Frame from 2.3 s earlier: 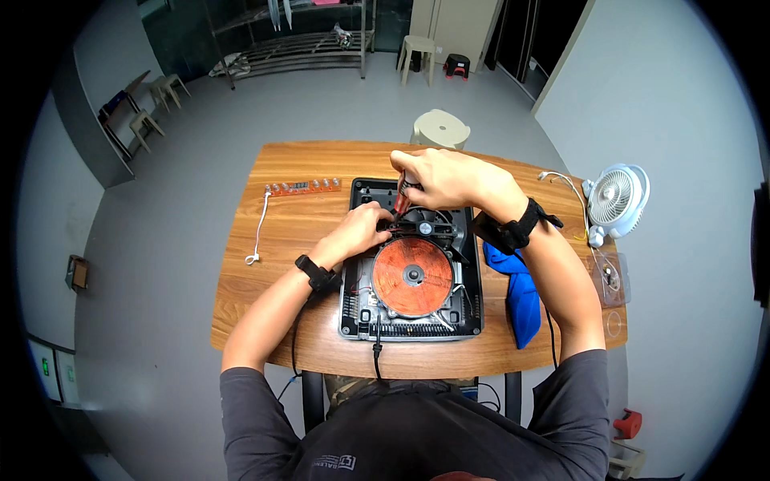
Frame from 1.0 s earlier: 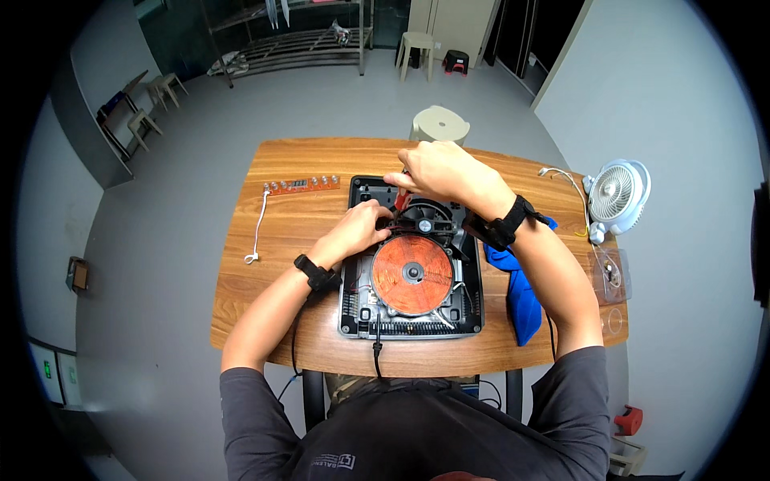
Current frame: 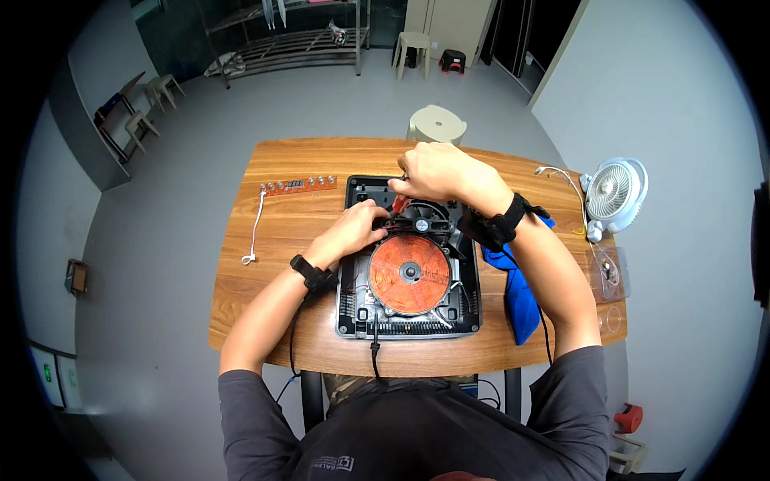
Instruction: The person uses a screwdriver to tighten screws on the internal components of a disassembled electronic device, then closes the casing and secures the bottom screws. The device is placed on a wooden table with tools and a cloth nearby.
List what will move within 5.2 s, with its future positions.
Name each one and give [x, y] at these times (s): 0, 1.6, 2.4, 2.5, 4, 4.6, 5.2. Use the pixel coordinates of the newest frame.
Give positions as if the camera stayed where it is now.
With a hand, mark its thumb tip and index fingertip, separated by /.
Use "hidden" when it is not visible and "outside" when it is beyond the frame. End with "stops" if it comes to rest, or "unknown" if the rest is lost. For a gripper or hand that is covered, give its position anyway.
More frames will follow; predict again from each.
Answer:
red-handled screwdriver: [398, 202] [450, 192] [485, 230] [487, 230] [483, 255] stops
left hand: [384, 233]/[386, 217] [385, 229]/[387, 210] [470, 223]/[476, 211] [473, 225]/[479, 214] [341, 251]/[345, 237] [368, 257]/[358, 255] [371, 256]/[359, 263]
right hand: [392, 185]/[419, 176] [455, 175]/[475, 176] [478, 255]/[486, 252] [481, 256]/[488, 254] [474, 268]/[492, 269] [472, 259]/[485, 258] [453, 281]/[461, 275]

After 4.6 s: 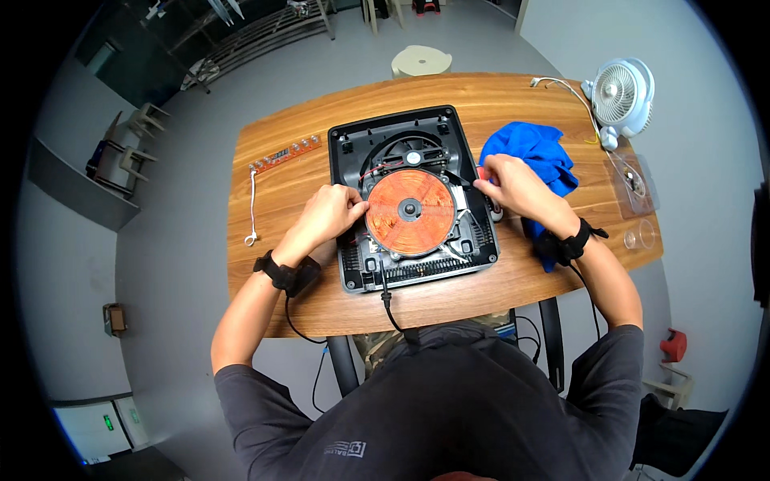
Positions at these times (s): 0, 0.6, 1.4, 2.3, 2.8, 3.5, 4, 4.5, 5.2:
left hand: [366, 205]/[357, 206] [369, 203]/[359, 214] [366, 203]/[356, 215] [366, 202]/[355, 214] [366, 202]/[357, 214] [368, 202]/[358, 218] [368, 203]/[361, 223] [355, 204]/[354, 209] [274, 164]/[275, 147]
right hand: [478, 185]/[492, 181] [462, 212]/[470, 205] [453, 216]/[467, 212] [457, 229]/[465, 209] [459, 232]/[469, 220] stops

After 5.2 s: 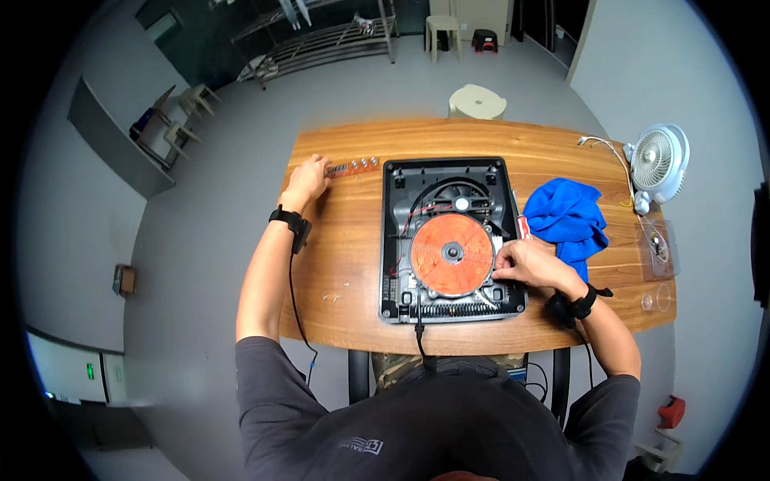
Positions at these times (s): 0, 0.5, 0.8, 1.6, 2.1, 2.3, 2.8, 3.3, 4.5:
orange control circuit board with white cable: [344, 170] [345, 171] [338, 154] [462, 169] [460, 171] [452, 170] [447, 173] stops
left hand: [326, 180]/[329, 163] [316, 180]/[322, 172] [312, 172]/[314, 159] [414, 176]/[420, 164] [414, 180]/[423, 167] [405, 180]/[416, 163] [393, 188]/[394, 168] stops
right hand: [494, 277]/[504, 271] [490, 279]/[501, 274] [491, 276]/[501, 270] [492, 180]/[490, 161] stops

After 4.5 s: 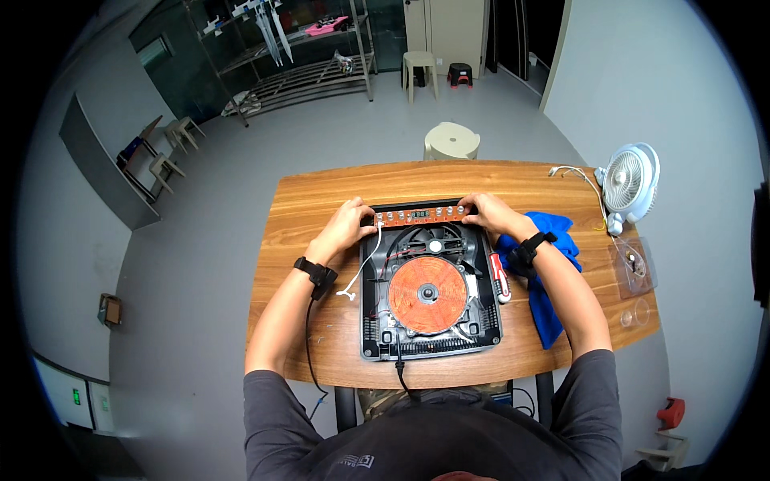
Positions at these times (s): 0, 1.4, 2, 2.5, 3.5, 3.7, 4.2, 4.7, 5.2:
left hand: [374, 231]/[372, 215] [366, 305]/[367, 300] [380, 312]/[379, 308] [379, 302]/[376, 299] [384, 302]/[378, 300] [383, 301]/[378, 300] [382, 301]/[379, 296] [373, 267]/[365, 263] [375, 266]/[367, 266]

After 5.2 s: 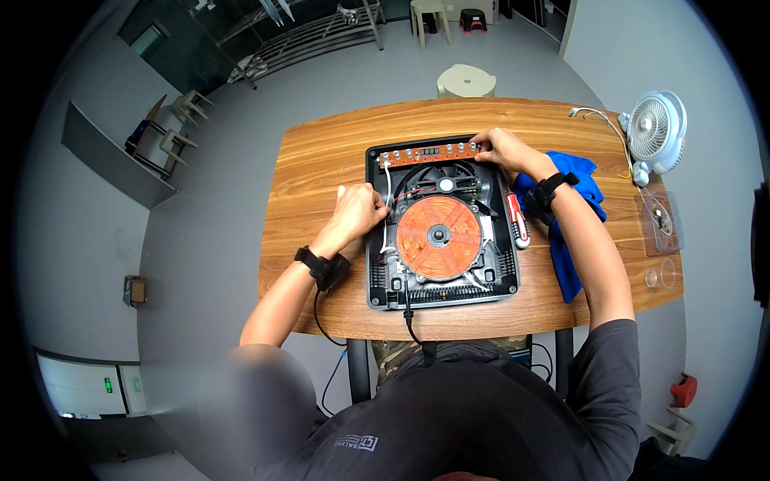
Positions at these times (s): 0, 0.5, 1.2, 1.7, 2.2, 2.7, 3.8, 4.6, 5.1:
red-handled screwdriver: [513, 207] [513, 207] [513, 207] [513, 207] [513, 207] [513, 207] [514, 205] [527, 179] [490, 202]
left hand: [385, 210]/[377, 210] [384, 198]/[375, 196] [387, 198]/[378, 197] [364, 195]/[357, 195] [327, 199]/[327, 197] [341, 169]/[339, 166] [337, 172]/[337, 172] [340, 170]/[337, 171] [411, 194]/[413, 186]
right hand: [478, 159]/[473, 143] [478, 158]/[473, 143] [478, 159]/[472, 143] [479, 158]/[472, 141] [482, 160]/[475, 136] [505, 177]/[515, 170] [509, 205]/[521, 200] [522, 187]/[533, 175] [493, 213]/[487, 189]

